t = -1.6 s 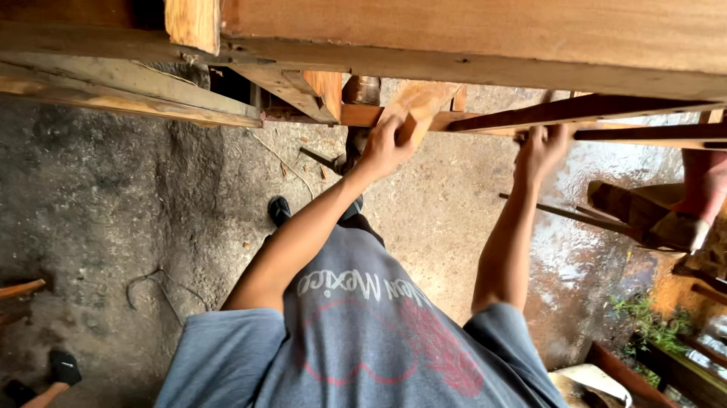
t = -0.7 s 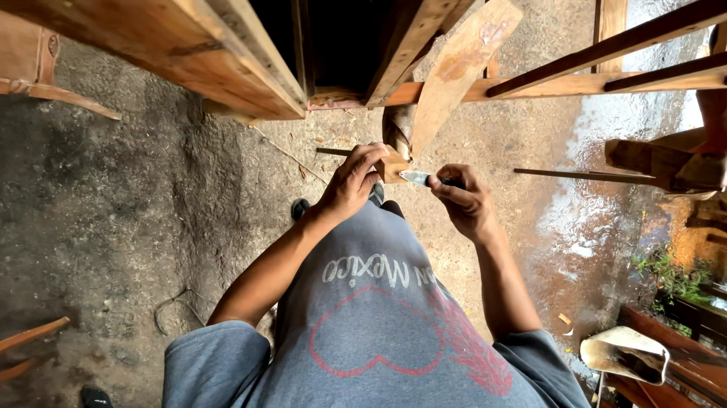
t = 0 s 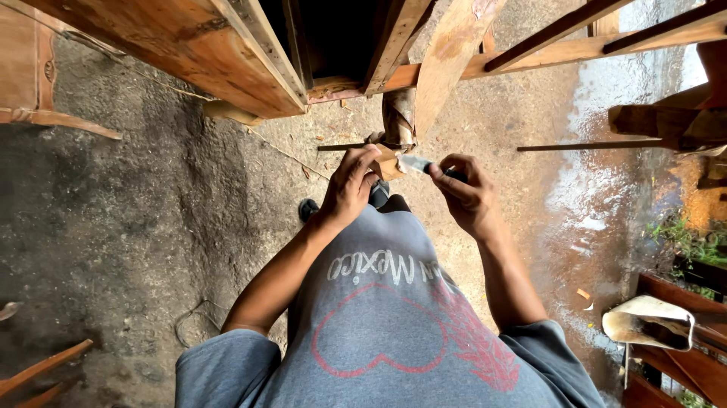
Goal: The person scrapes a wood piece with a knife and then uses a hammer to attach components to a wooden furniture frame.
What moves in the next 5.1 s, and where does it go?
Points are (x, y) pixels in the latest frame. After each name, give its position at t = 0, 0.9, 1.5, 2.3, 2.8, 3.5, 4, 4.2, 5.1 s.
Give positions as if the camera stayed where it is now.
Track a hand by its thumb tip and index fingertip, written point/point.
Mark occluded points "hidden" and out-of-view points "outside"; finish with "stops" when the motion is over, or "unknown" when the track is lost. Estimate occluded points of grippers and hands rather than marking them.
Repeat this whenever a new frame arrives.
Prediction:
small wooden block: (387, 164) (357, 141) (409, 147) (462, 99) (450, 109) (430, 127) (412, 134) (408, 135) (390, 127)
small knife with dark handle: (426, 167) (457, 178) (480, 78) hidden hidden (489, 147) (457, 152) (452, 149) (435, 155)
left hand: (375, 173)/(378, 148) (349, 147)/(353, 144) (402, 145)/(406, 144) (460, 95)/(446, 89) (456, 95)/(448, 85) (415, 122)/(435, 128) (398, 128)/(415, 137) (393, 126)/(410, 135) (374, 123)/(392, 126)
right hand: (433, 178)/(426, 166) (464, 192)/(460, 181) (482, 88)/(481, 70) (540, 31)/(535, 25) (540, 26)/(539, 20) (494, 156)/(493, 148) (462, 160)/(461, 153) (457, 158)/(455, 152) (439, 170)/(437, 157)

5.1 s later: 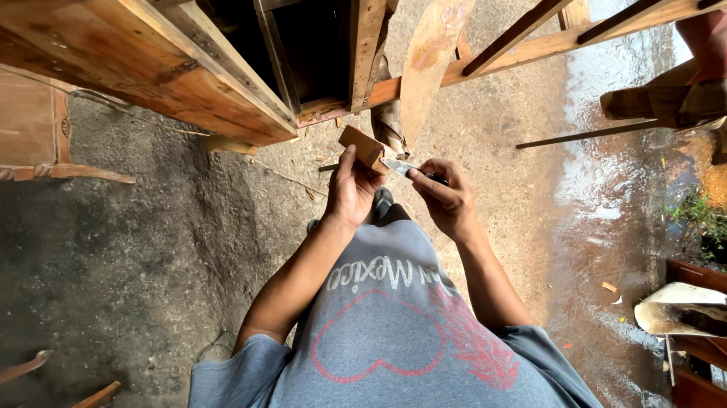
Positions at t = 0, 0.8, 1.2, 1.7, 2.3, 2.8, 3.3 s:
small wooden block: (366, 148) (373, 163) (391, 161) (375, 147) (346, 115) (338, 121) (332, 121)
small knife with dark handle: (409, 171) (413, 179) (421, 177) (464, 159) (452, 159) (448, 164) (448, 168)
left hand: (349, 147)/(367, 148) (356, 159)/(376, 161) (377, 160)/(392, 165) (366, 153)/(382, 153) (342, 106)/(340, 117) (334, 111)/(331, 123) (327, 111)/(325, 128)
right hand: (415, 185)/(409, 173) (417, 185)/(415, 180) (424, 190)/(426, 184) (463, 172)/(465, 164) (451, 173)/(453, 166) (447, 178)/(449, 168) (448, 183)/(449, 171)

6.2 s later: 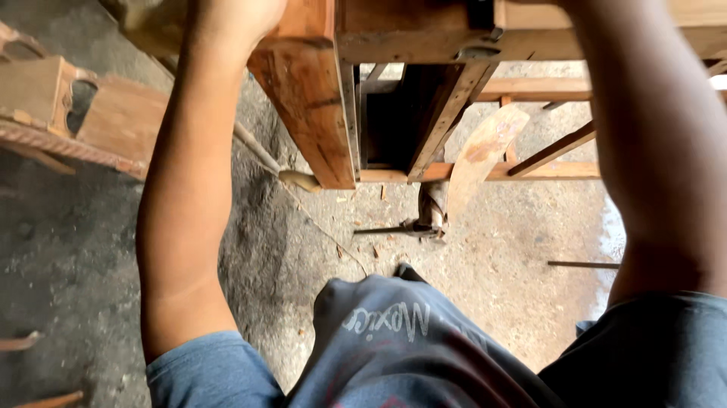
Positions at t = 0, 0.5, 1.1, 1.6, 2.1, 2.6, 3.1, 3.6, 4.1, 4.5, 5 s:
small wooden block: (383, 176) (383, 176) (383, 176) (383, 176) (383, 176) (383, 176) (383, 176) (383, 176) (415, 162) (430, 172) (462, 202)
claw hammer with wooden handle: hidden hidden (648, 195) (439, 230) (413, 195) (418, 197) (412, 187) (401, 190) (424, 233) (425, 244) (420, 243)

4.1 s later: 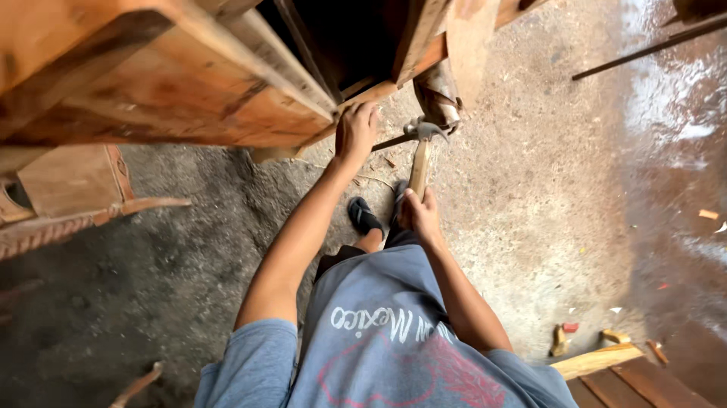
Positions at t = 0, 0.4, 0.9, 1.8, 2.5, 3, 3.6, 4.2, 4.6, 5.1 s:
small wooden block: (370, 95) (397, 92) (447, 108) (439, 111) (441, 115) (437, 116) (407, 109) (409, 104) (410, 95) (418, 108)
claw hammer with wooden handle: (421, 162) (427, 174) (421, 173) (396, 165) (406, 192) (384, 163) (426, 149) (428, 124) (434, 118) (415, 173)
left hand: (374, 110)/(372, 102) (380, 102)/(369, 89) (411, 99)/(402, 87) (410, 92)/(401, 85) (417, 98)/(407, 89) (425, 88)/(408, 91) (391, 130)/(398, 109) (401, 123)/(399, 107) (398, 121)/(401, 105) (410, 102)/(403, 100)
right hand: (407, 190)/(410, 192) (415, 189)/(408, 192) (403, 183)/(397, 184) (377, 177)/(369, 178) (386, 188)/(375, 183) (371, 179)/(363, 177) (413, 175)/(435, 165) (419, 148)/(437, 148) (420, 146)/(437, 145) (406, 185)/(392, 184)

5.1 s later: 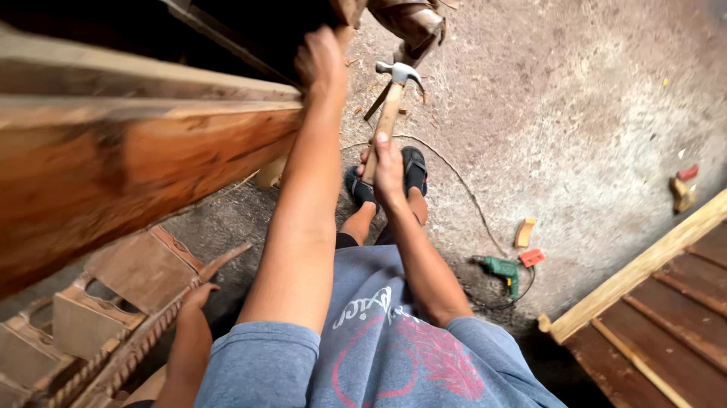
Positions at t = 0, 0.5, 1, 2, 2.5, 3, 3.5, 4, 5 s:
small wooden block: (340, 41) (344, 41) (344, 39) (342, 41) (339, 54) (326, 85) (311, 119) stops
claw hammer with wooden handle: (389, 113) (391, 107) (367, 98) (386, 133) (376, 153) (395, 125) (355, 132) (350, 125) (340, 128)
left hand: (337, 37)/(331, 40) (323, 16)/(321, 28) (316, 12)/(319, 29) (320, 18)/(310, 21) (310, 26)/(296, 14) (334, 63)/(321, 33) (337, 124)/(354, 128) (324, 127)/(336, 126) (320, 124)/(333, 119)
right hand: (385, 134)/(373, 141) (377, 129)/(363, 135) (373, 120)/(358, 128) (375, 149)/(356, 153) (355, 157)/(340, 159) (383, 170)/(395, 157) (378, 168)/(381, 139) (377, 145)/(385, 130) (369, 151)/(380, 136)

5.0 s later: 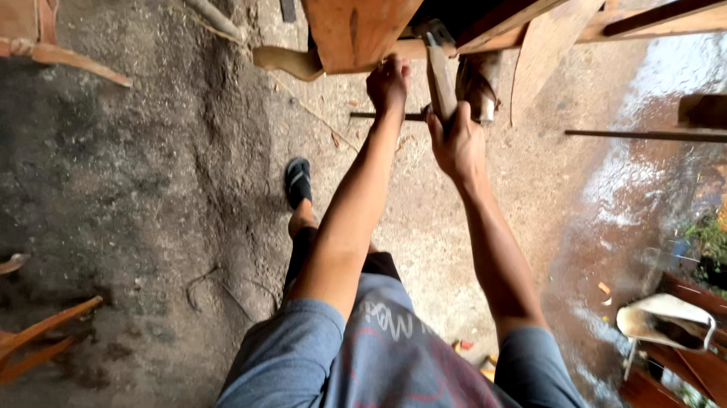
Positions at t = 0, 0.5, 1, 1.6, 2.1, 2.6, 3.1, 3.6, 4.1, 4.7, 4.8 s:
small wooden block: (413, 50) (413, 50) (413, 50) (413, 50) (413, 50) (413, 50) (413, 50) (413, 50) (423, 62) (424, 55) (422, 55)
claw hammer with wooden handle: (440, 77) (460, 66) (460, 101) (460, 73) (467, 87) (433, 96) (420, 84) (421, 83) (457, 103) (471, 83) (452, 88)
left hand: (396, 58)/(406, 67) (399, 44)/(408, 57) (393, 46)/(406, 74) (415, 30)/(420, 54) (412, 34)/(420, 57) (399, 72)/(404, 61) (397, 75)/(400, 64) (398, 69)/(404, 59) (410, 66)/(404, 61) (410, 60)/(403, 58) (406, 65)/(404, 57)
right hand: (434, 116)/(452, 118) (443, 111)/(464, 106) (442, 144)/(455, 144) (444, 105)/(464, 109) (451, 128)/(468, 125) (423, 134)/(444, 123) (414, 120)/(438, 120) (413, 121)/(439, 113) (442, 140)/(455, 142) (452, 126)/(464, 132) (436, 117)/(457, 123)

